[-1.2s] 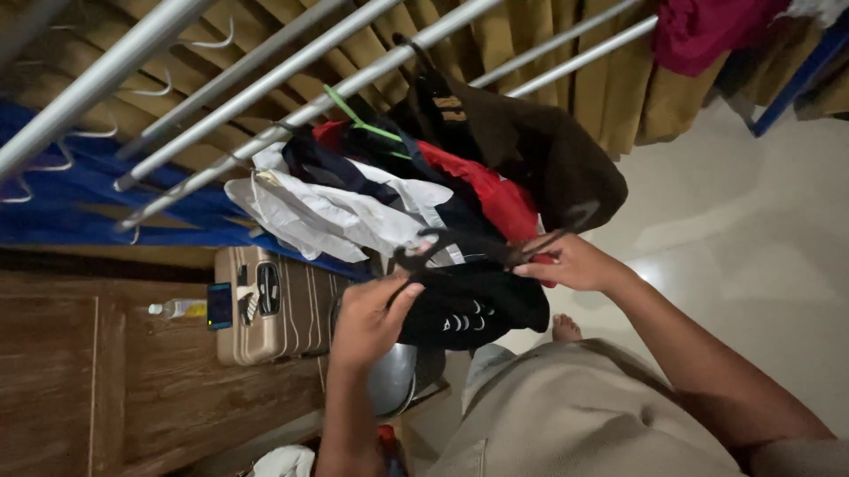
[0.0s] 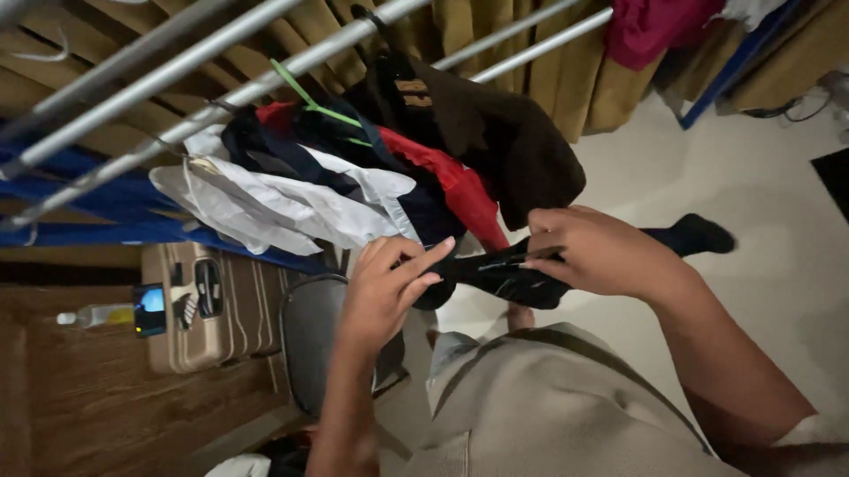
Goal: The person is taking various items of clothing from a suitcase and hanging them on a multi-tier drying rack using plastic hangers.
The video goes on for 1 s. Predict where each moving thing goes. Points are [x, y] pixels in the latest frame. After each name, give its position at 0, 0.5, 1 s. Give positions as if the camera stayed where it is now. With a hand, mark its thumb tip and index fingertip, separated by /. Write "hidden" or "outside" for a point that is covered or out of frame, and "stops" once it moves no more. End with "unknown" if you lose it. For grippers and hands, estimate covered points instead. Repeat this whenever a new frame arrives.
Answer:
black garment with white print: [517, 282] [496, 273] [495, 277]
left hand: [437, 275]/[449, 245] [441, 273]/[444, 258] [461, 275]/[460, 265]
right hand: [530, 269]/[541, 269] [542, 260]/[554, 254] [547, 259]/[548, 265]

